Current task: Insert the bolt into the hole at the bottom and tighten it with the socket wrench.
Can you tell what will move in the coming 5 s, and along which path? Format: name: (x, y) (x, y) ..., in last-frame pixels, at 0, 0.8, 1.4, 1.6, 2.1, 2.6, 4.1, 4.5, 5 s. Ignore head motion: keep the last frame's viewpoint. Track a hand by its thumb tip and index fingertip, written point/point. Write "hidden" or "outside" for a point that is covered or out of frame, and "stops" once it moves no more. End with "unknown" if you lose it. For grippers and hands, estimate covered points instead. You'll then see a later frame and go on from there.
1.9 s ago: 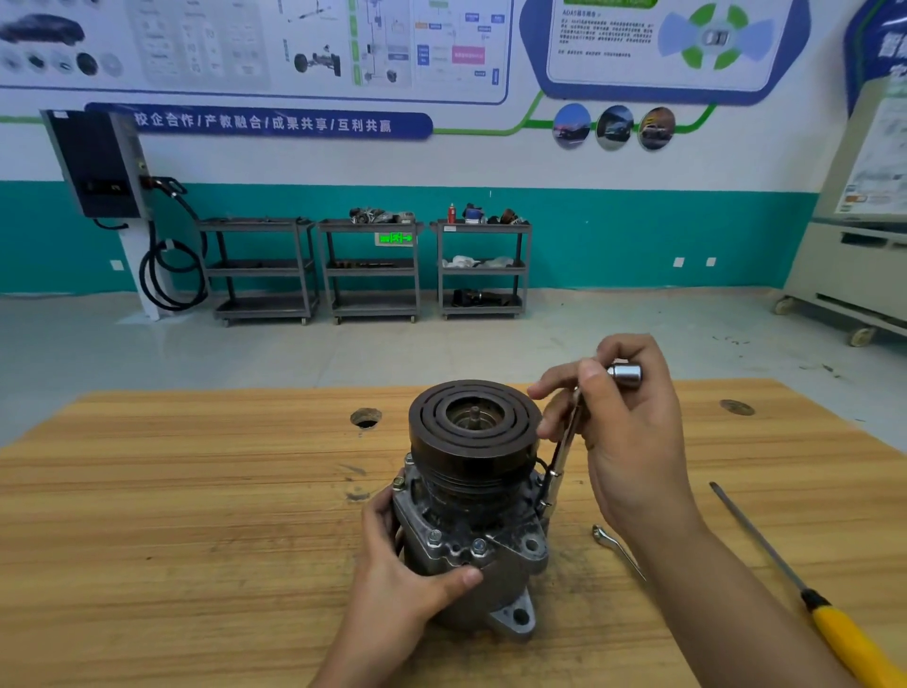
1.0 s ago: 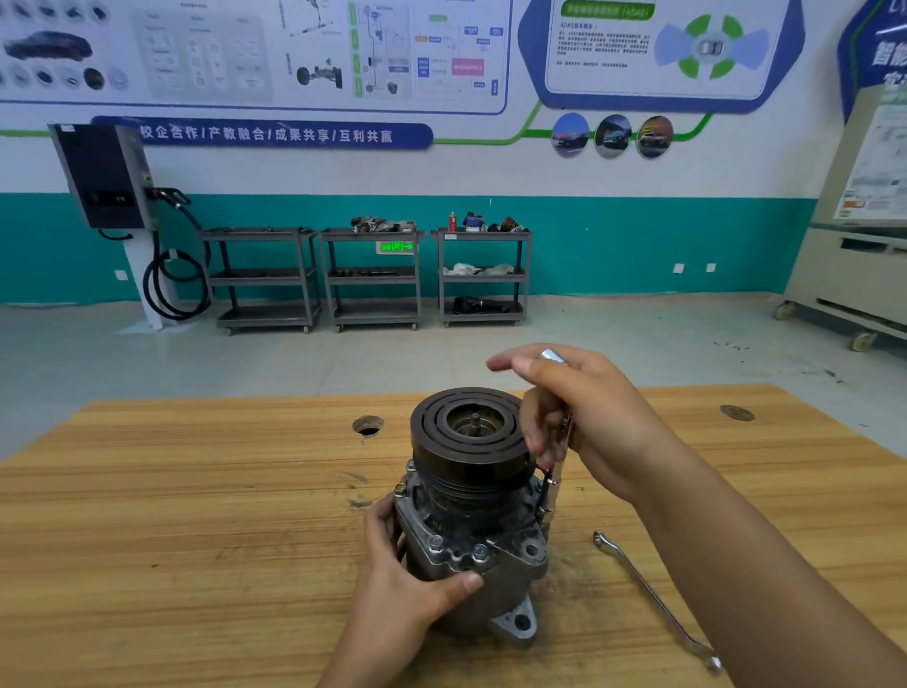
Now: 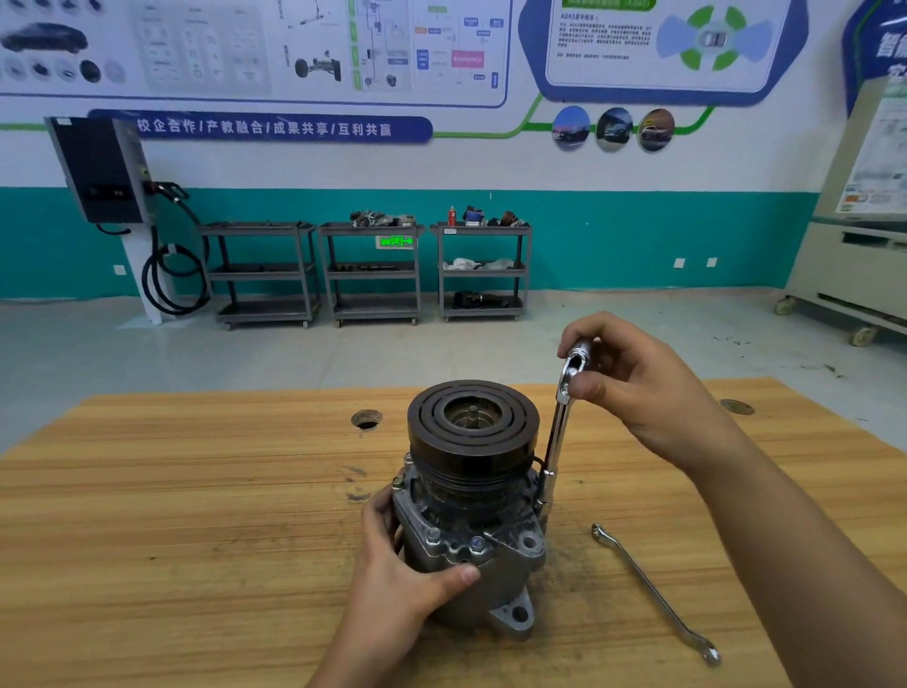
L-shaped chrome socket wrench: (560, 423) (554, 433) (553, 442) (569, 385) (594, 380) (563, 422) (554, 427) (556, 424) (559, 403)
left hand: (491, 596)/(406, 479) (486, 590)/(404, 481) (487, 595)/(411, 484) (484, 598)/(409, 487) (461, 577)/(416, 459) (469, 575)/(413, 443) (476, 557)/(408, 454) (475, 557)/(408, 455) (474, 559)/(415, 455)
right hand: (559, 383)/(557, 354) (540, 358)/(534, 369) (583, 348)/(576, 405) (583, 352)/(546, 403) (639, 269)/(629, 328) (575, 332)/(578, 377) (621, 354)/(560, 354) (583, 338)/(564, 376) (570, 351)/(540, 377)

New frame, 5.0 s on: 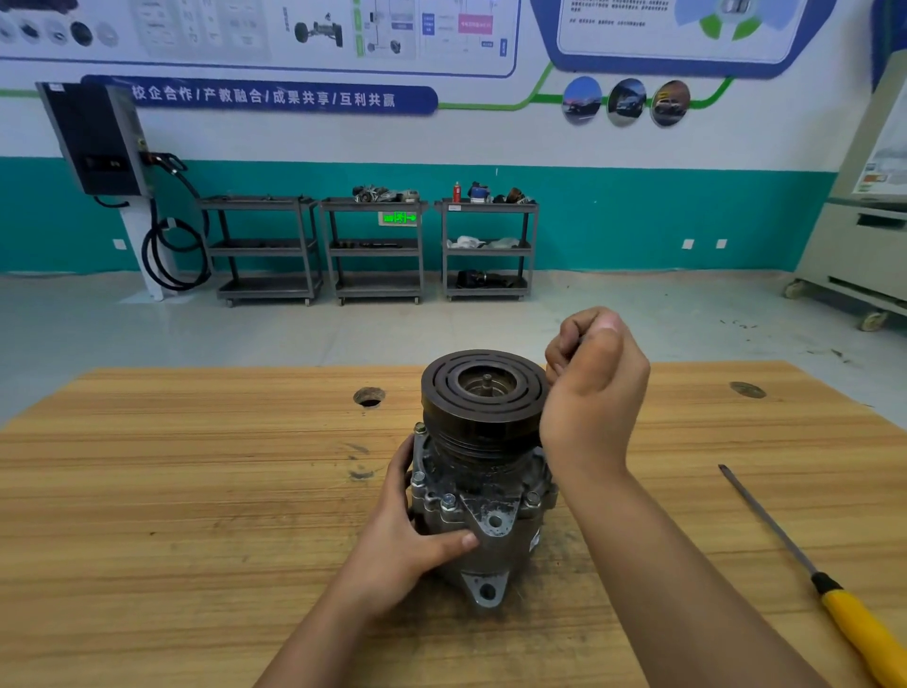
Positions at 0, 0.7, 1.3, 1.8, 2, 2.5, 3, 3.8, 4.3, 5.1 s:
L-shaped chrome socket wrench: (575, 381) (580, 353) (558, 419) (628, 351) (595, 370) (567, 392) (566, 374) (561, 379) (569, 386) (611, 331)
left hand: (479, 539)/(419, 434) (477, 542)/(425, 437) (483, 541)/(416, 429) (454, 545)/(429, 430) (435, 511)/(433, 447) (472, 529)/(411, 434) (497, 541)/(406, 433) (492, 541)/(414, 436) (490, 538)/(407, 437) (518, 541)/(413, 451)
right hand: (589, 325)/(555, 354) (603, 315)/(554, 368) (579, 328)/(532, 364) (716, 218)/(647, 276) (635, 262)/(602, 309) (544, 317)/(552, 352) (573, 310)/(535, 333) (557, 374)/(540, 361) (555, 363)/(553, 362) (587, 323)/(586, 312)

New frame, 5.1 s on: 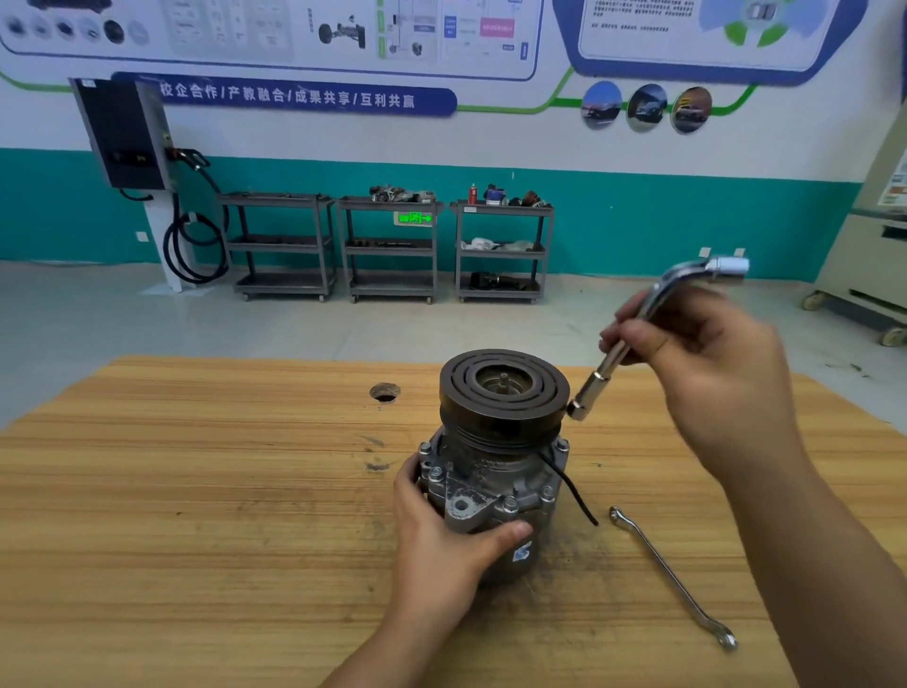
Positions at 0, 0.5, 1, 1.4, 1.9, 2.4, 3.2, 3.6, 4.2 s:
L-shaped chrome socket wrench: (632, 333) (560, 424) (573, 423) (611, 392) (536, 448) (587, 456) (645, 423) (651, 424) (636, 429)
metal compressor with black pulley: (496, 471) (491, 479) (487, 489) (487, 488) (484, 500) (501, 502) (528, 512) stops
left hand: (532, 534)/(432, 444) (521, 540)/(423, 463) (506, 589)/(429, 496) (480, 556)/(428, 423) (502, 577)/(423, 464) (580, 568)/(439, 496) (530, 581)/(422, 469) (520, 574)/(459, 475) (510, 570)/(458, 508)
right hand: (608, 325)/(609, 313) (543, 418)/(540, 404) (544, 414)/(568, 414) (585, 370)/(605, 367) (515, 441)/(517, 428) (549, 423)/(593, 445) (629, 411)/(628, 405) (631, 417)/(628, 405) (612, 405)/(648, 424)

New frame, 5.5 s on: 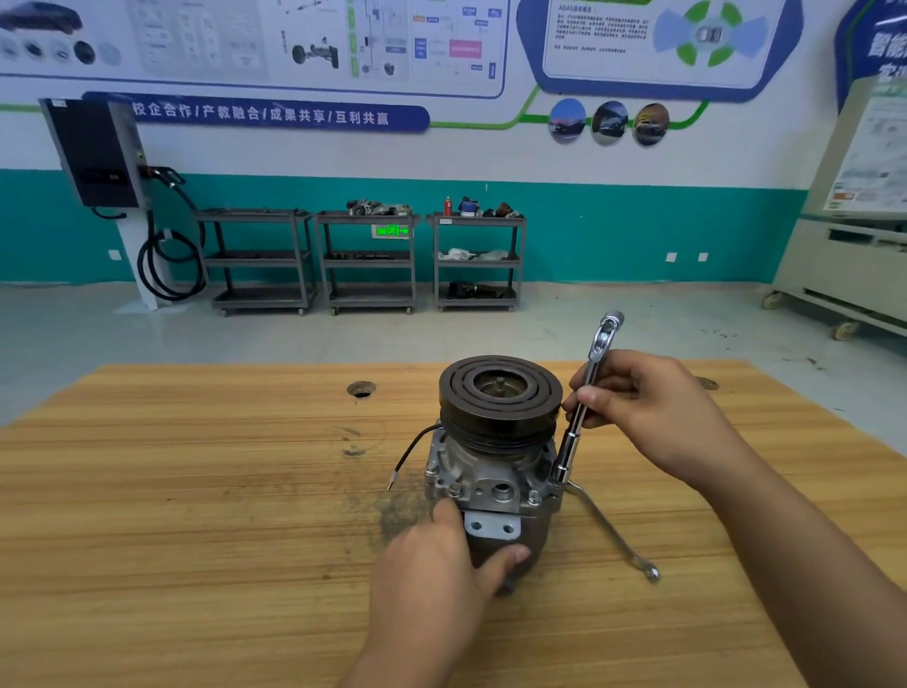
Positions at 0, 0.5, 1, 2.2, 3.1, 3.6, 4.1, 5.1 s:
L-shaped chrome socket wrench: (584, 396) (580, 396) (573, 397) (599, 385) (531, 408) (536, 414) (570, 396) (557, 397)
left hand: (530, 537)/(464, 524) (527, 534)/(463, 515) (528, 531)/(465, 523) (579, 633)/(539, 599) (516, 524)/(426, 387) (521, 527)/(441, 386) (562, 498)/(435, 426) (502, 516)/(412, 412)
right hand: (576, 392)/(569, 386) (570, 391)/(567, 376) (559, 393)/(566, 391) (577, 371)/(592, 359) (503, 414)/(521, 404) (508, 409)/(509, 386) (547, 395)/(549, 387) (552, 388)/(544, 357)

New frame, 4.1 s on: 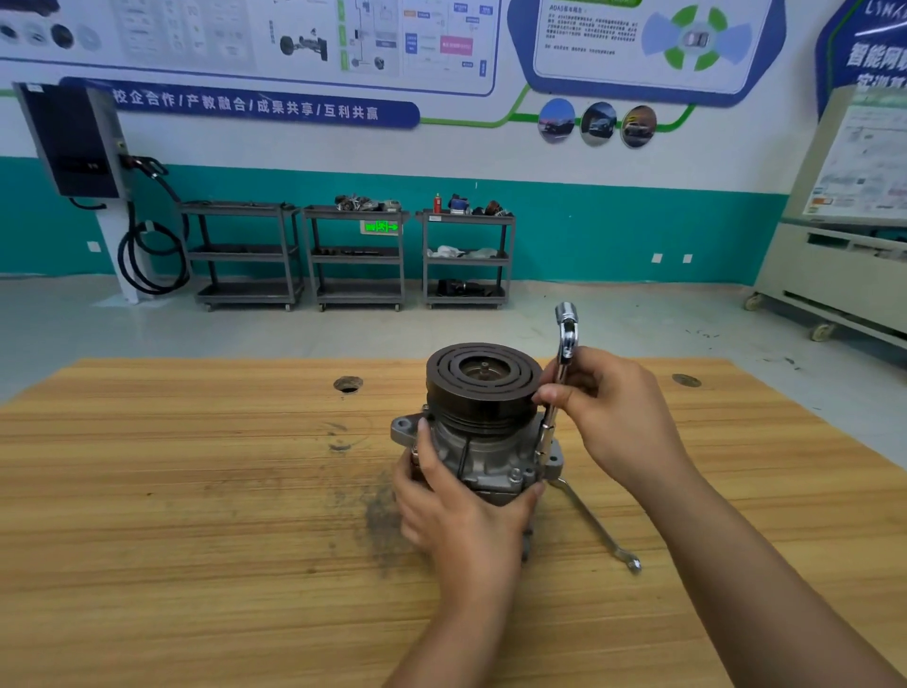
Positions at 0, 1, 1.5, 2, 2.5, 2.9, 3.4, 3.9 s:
L-shaped chrome socket wrench: (556, 389) (543, 389) (540, 394) (540, 398) (542, 397) (606, 372) (614, 483) (632, 522)
left hand: (547, 490)/(422, 419) (487, 508)/(398, 404) (483, 511)/(396, 401) (483, 513)/(396, 402) (485, 510)/(402, 404) (481, 508)/(409, 411) (476, 508)/(406, 410) (469, 503)/(409, 410)
right hand: (533, 387)/(534, 379) (538, 380)/(530, 349) (537, 375)/(522, 353) (539, 375)/(519, 361) (529, 377)/(533, 364) (607, 344)/(606, 330) (606, 481)/(619, 488) (621, 491)/(620, 491)

